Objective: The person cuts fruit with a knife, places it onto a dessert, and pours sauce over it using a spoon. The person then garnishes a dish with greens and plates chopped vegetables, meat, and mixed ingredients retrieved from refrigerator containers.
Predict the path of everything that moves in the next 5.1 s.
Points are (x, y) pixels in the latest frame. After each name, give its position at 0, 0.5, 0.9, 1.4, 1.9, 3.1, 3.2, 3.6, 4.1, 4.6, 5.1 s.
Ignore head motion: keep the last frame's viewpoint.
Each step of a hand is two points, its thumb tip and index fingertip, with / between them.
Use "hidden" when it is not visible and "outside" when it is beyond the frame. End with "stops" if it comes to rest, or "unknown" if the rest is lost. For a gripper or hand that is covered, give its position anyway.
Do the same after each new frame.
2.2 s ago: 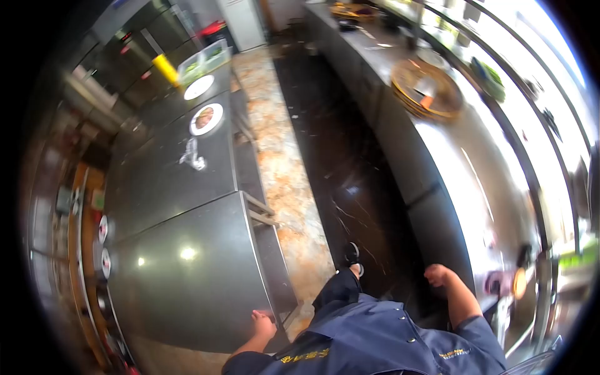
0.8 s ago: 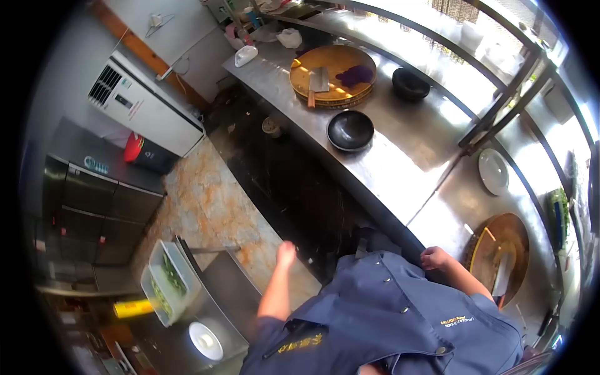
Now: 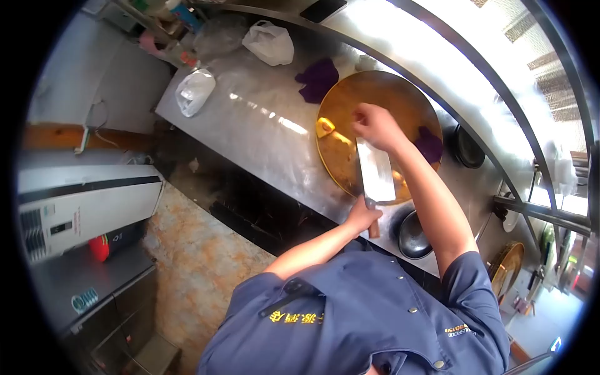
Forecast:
cleaver with wooden handle: (375, 178) (343, 161) (372, 160) (410, 172) (407, 174) (411, 193) (411, 192) (399, 184) (397, 175) (406, 186) (403, 178)
yellow fruit flesh: (324, 127) (379, 114) (407, 186) (398, 183) (397, 183) (401, 192) stops
left hand: (378, 211)/(370, 203) (329, 189)/(327, 183) (338, 185)/(333, 180) (367, 193)/(362, 189) (364, 192)/(359, 190) (363, 207)/(362, 201) (362, 206)/(361, 200) (356, 193)/(354, 189) (356, 190)/(351, 188) (364, 196)/(363, 191) (360, 190)/(356, 187)
right hand: (357, 125)/(356, 117) (374, 125)/(372, 103) (406, 194)/(412, 180) (402, 188)/(408, 184) (401, 186)/(406, 182) (399, 202)/(404, 196) stops

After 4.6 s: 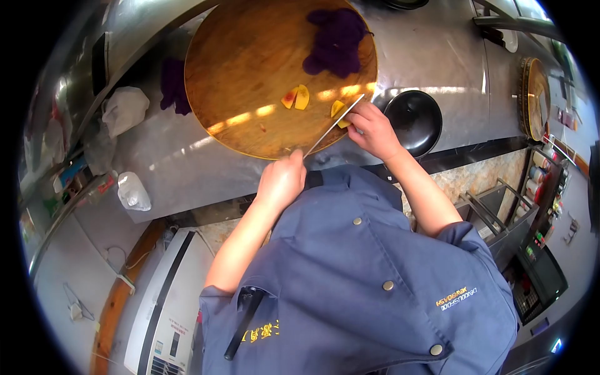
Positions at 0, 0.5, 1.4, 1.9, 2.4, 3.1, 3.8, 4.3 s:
cleaver with wooden handle: (331, 128) (314, 129) (332, 147) (330, 140) (334, 144) (337, 146) (317, 145) (303, 143)
left hand: (300, 167)/(295, 163) (288, 171)/(282, 172) (300, 191)/(294, 189) (299, 178)/(294, 175) (302, 187)/(296, 185) (304, 188)/(297, 186) (294, 190)/(287, 193) (288, 188)/(281, 192)
right hand: (353, 129)/(351, 120) (350, 130)/(346, 121) (355, 130)/(354, 122) (354, 128)/(351, 121) (359, 128)/(354, 122) (360, 127)/(361, 124) (357, 129)/(350, 111) (339, 125)/(343, 108)

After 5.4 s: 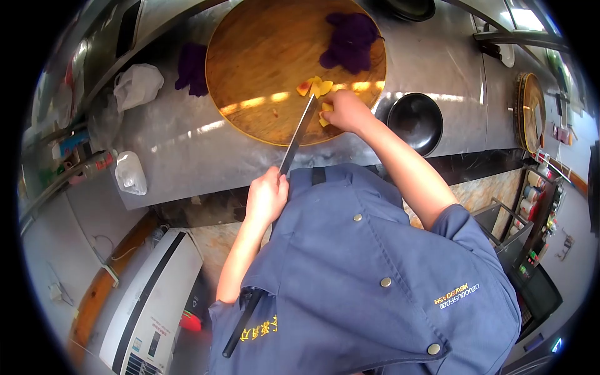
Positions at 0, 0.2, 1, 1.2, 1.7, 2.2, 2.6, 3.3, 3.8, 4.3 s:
cleaver with wooden handle: (297, 135) (297, 132) (297, 132) (297, 133) (302, 133) (308, 131) (311, 129) (301, 136) (296, 153) (273, 154)
left hand: (284, 176)/(278, 179) (282, 175)/(276, 178) (283, 174)/(277, 177) (284, 174)/(278, 176) (286, 174)/(280, 177) (288, 174)/(281, 176) (293, 168)/(287, 169) (279, 179)/(272, 181) (277, 194)/(270, 175) (261, 197)/(257, 189)
right hand: (326, 113)/(329, 104) (327, 111)/(335, 101) (343, 117)/(345, 100) (335, 121)/(333, 103) (329, 120)/(330, 111) (330, 122)/(332, 113) (331, 121)/(331, 113) (329, 126)/(328, 117) (315, 115)/(311, 114) (321, 126)/(316, 113)

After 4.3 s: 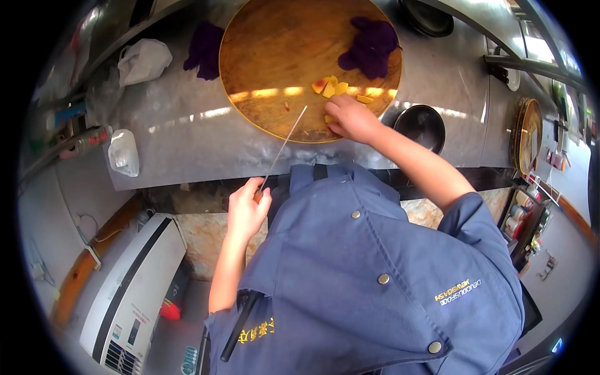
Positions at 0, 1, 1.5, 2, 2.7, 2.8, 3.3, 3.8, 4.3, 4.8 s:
cleaver with wooden handle: (283, 148) (322, 139) (320, 136) (325, 135) (330, 142) (334, 141) (336, 138) (329, 140) (336, 141) (334, 142)
yellow fruit flesh: (330, 118) (334, 122) (336, 118) (337, 119) (344, 118) (345, 118) (344, 118) (351, 118) stops
left hand: (267, 191)/(263, 183) (299, 183)/(293, 179) (298, 174)/(292, 175) (297, 179)/(292, 179) (309, 180)/(301, 181) (311, 179)/(303, 180) (312, 173)/(304, 175) (310, 181)/(303, 183) (311, 177)/(305, 177) (314, 179)/(307, 181)
right hand: (333, 125)/(330, 112) (338, 130)/(341, 125) (338, 129)/(342, 125) (366, 123)/(370, 115) (364, 128)/(362, 122) (365, 126)/(362, 119) (367, 123)/(364, 117) (358, 125)/(361, 116) (361, 128)/(363, 120) (375, 116)/(380, 112)

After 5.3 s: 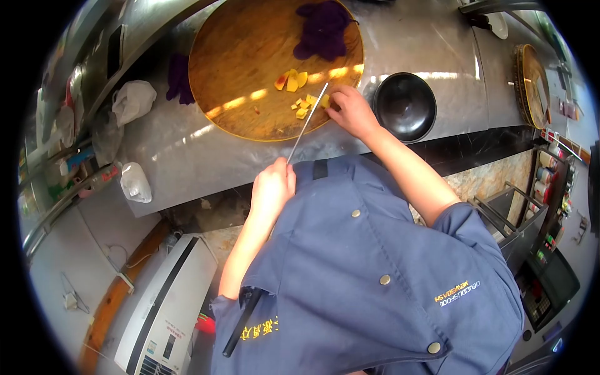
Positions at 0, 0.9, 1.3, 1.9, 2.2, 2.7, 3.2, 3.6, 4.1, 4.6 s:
cleaver with wooden handle: (307, 124) (306, 122) (316, 135) (294, 133) (305, 125) (315, 118) (292, 145) (278, 154) (284, 141) (308, 115)
yellow fruit flesh: (311, 105) (310, 105) (313, 106) (319, 97) (315, 103) (309, 105) (307, 108) (309, 103) (295, 110) (336, 76)
left hand: (290, 168)/(284, 170) (291, 168)/(285, 167) (290, 175)/(284, 164) (283, 178)/(279, 179) (292, 169)/(288, 169) (300, 161)/(294, 161) (285, 180)/(284, 163) (262, 199)/(261, 188) (281, 171)/(283, 176) (292, 166)/(290, 154)
right hand: (331, 109)/(334, 103) (337, 99)/(331, 94) (344, 85)/(342, 82) (335, 100)/(330, 89) (335, 107)/(337, 97) (332, 105)/(335, 102) (319, 115)/(316, 104) (327, 95)/(325, 84) (292, 116)/(291, 100) (345, 59)/(337, 55)

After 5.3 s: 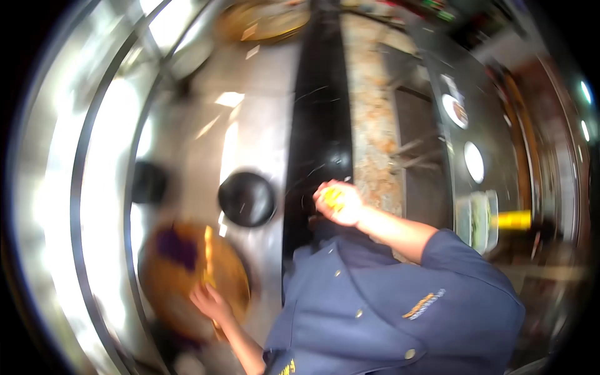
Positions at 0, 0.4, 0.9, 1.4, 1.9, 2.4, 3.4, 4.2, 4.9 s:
yellow fruit flesh: (334, 199) (395, 168) (468, 171) (472, 167) (476, 163) (475, 171) (462, 97) (435, 51) (425, 29)
white plate with dessert: (473, 162) (473, 162) (473, 162) (473, 162) (470, 164) (469, 171) (458, 97) (433, 50) (424, 29)
left hand: (206, 285)/(197, 282) (337, 150)/(337, 143) (340, 113)/(338, 113) (396, 108)/(392, 108) (419, 111)/(416, 111) (411, 115)/(408, 116) (379, 98)/(377, 100) (375, 36)/(374, 38) (372, 1)/(371, 3)
right hand: (332, 180)/(328, 185) (400, 155)/(397, 157) (472, 162)/(470, 163) (479, 159)/(479, 160) (478, 175)/(478, 177) (466, 171)/(465, 170) (461, 107)/(460, 106) (432, 51)/(432, 53) (419, 25)/(422, 29)

